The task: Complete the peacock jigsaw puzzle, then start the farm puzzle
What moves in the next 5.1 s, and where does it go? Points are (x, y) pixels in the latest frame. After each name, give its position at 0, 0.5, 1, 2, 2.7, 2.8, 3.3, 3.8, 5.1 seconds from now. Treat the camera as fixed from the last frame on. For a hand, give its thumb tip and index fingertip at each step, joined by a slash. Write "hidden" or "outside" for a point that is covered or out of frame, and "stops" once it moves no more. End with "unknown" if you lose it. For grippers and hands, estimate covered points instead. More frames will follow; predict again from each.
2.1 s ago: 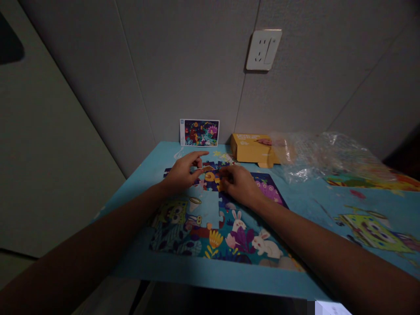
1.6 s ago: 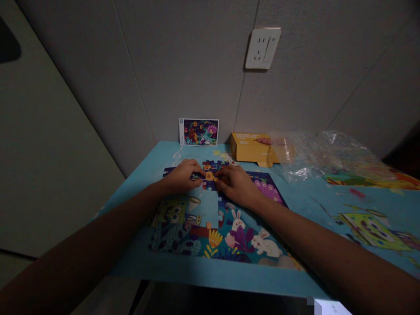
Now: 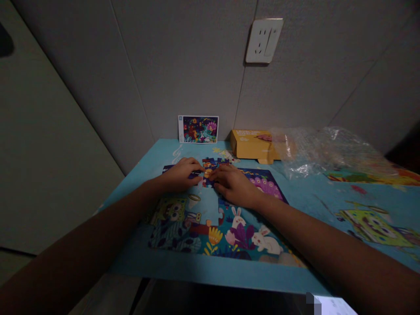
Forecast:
left hand: (201, 178)/(206, 173) (201, 179)/(205, 172) (201, 179)/(206, 173) (201, 179)/(206, 173) (206, 178)/(212, 173) (207, 178)/(213, 173) (209, 186)/(216, 167) (209, 185)/(215, 170) (207, 189)/(213, 176)

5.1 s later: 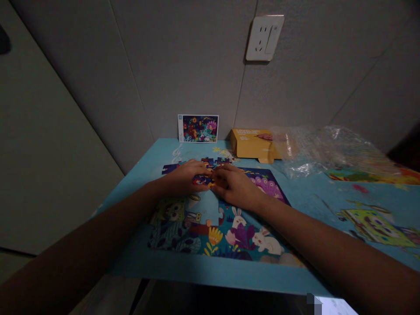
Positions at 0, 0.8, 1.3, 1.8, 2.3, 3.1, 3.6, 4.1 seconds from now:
orange fox-body puzzle piece: hidden hidden hidden hidden hidden (212, 176) (212, 184) (210, 190)
left hand: (207, 189)/(213, 176) (208, 189)/(206, 186) (208, 189)/(207, 187) (209, 188)/(207, 186) (211, 191)/(209, 183) (212, 177)/(207, 178) (210, 185)/(212, 179) (210, 186)/(212, 182)
right hand: (213, 187)/(212, 179) (218, 184)/(207, 179) (217, 185)/(207, 180) (216, 191)/(208, 181) (217, 186)/(206, 179) (212, 175)/(202, 175) (211, 185)/(206, 173) (216, 183)/(207, 178)

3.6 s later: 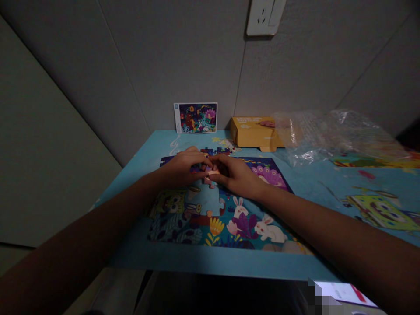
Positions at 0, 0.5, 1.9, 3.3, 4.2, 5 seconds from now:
orange fox-body puzzle piece: (211, 175) (210, 181) (211, 182) (211, 169) (214, 171) (209, 198)
left hand: (210, 175)/(211, 170) (210, 177)/(212, 173) (208, 179)/(212, 176) (208, 166)/(207, 161) (213, 181)/(215, 160) (189, 148)/(193, 146)
right hand: (211, 176)/(206, 164) (216, 173)/(207, 169) (218, 176)/(207, 172) (214, 170)/(209, 153) (212, 163)/(214, 151) (205, 192)/(202, 190)

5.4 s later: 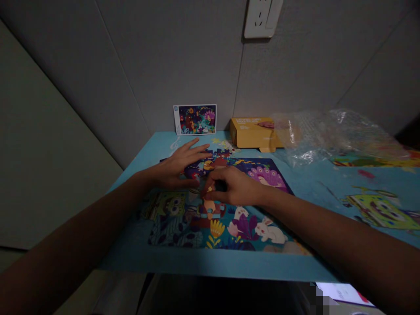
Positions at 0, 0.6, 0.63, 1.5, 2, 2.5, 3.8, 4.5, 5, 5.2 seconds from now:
dark purple puzzle piece with red spot: hidden hidden hidden (191, 172) (191, 172) (191, 172) (208, 170) (207, 191) (207, 180) (225, 149)
left hand: (200, 188)/(212, 156) (199, 205)/(213, 161) (200, 205)/(214, 160) (166, 142)/(169, 142) (190, 161)/(188, 150) (195, 155)/(194, 157) (207, 163)/(213, 160) (194, 164)/(198, 162) (200, 164)/(203, 154) (205, 165)/(212, 156)
right hand: (207, 197)/(205, 195) (206, 203)/(204, 190) (206, 204)/(203, 188) (228, 165)/(226, 162) (228, 168)/(233, 164) (228, 170)/(232, 168) (212, 171)/(218, 172) (211, 194)/(215, 193) (210, 180)/(218, 183) (226, 150)/(226, 156)

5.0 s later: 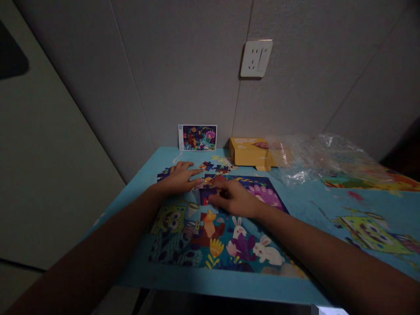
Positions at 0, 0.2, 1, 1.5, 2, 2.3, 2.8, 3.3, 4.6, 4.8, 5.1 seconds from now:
orange and purple fox-head puzzle piece: hidden hidden hidden hidden hidden hidden hidden hidden (216, 186) (212, 202) (210, 204)
dark purple puzzle piece with red spot: (207, 197) (224, 168) (226, 172) (209, 198) (223, 171) (223, 176) (227, 176) (225, 177) hidden hidden hidden
left hand: (201, 180)/(204, 170) (205, 182)/(213, 173) (210, 186)/(208, 183) (195, 174)/(200, 173) (195, 175)/(199, 173) (195, 175)/(199, 173) (185, 165)/(191, 163) (203, 173)/(205, 168) (216, 182)/(220, 176) (211, 177)/(211, 177) (215, 197)/(203, 196)
right hand: (210, 198)/(217, 200) (225, 169)/(225, 174) (227, 173)/(228, 173) (212, 194)/(223, 201) (227, 170)/(225, 172) (224, 177)/(223, 180) (232, 176)/(229, 171) (231, 178)/(228, 175) (217, 180)/(214, 174) (212, 192)/(210, 191) (210, 193)/(216, 198)

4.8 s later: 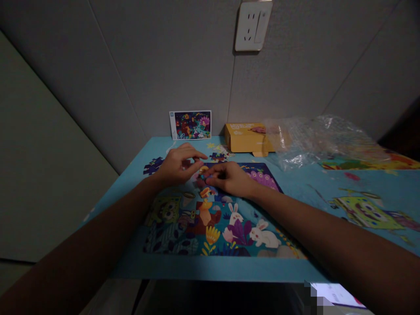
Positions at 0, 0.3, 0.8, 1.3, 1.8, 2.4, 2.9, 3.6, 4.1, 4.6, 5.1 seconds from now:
purple puzzle piece with red bird: hidden hidden hidden (170, 174) (170, 174) (170, 174) (170, 175) (197, 179) (200, 176) (207, 168) (206, 167)
reddish-brown puzzle piece: (182, 177) (182, 177) (182, 177) (182, 177) (182, 177) (182, 177) (182, 177) (181, 174) (180, 173) (186, 165) (185, 165)
reddish-brown puzzle piece: (185, 162) (185, 162) (185, 162) (185, 162) (185, 162) (185, 162) (185, 162) (185, 162) (185, 162) (195, 158) (196, 158)
left hand: (206, 165)/(206, 165) (210, 185)/(198, 185) (208, 190)/(196, 187) (162, 147)/(165, 144) (154, 150)/(153, 150) (162, 155)/(158, 157) (175, 182)/(167, 173) (197, 187)/(202, 174) (182, 179)/(183, 159) (187, 164)/(188, 156) (181, 157)/(184, 158)
right hand: (207, 181)/(205, 180) (205, 182)/(212, 186) (208, 185)/(213, 188) (207, 193)/(204, 188) (209, 192)/(209, 195) (207, 183)/(209, 185) (206, 184)/(208, 187) (203, 181)/(207, 183) (205, 177)/(216, 184) (214, 167)/(218, 176) (211, 168)/(217, 179)

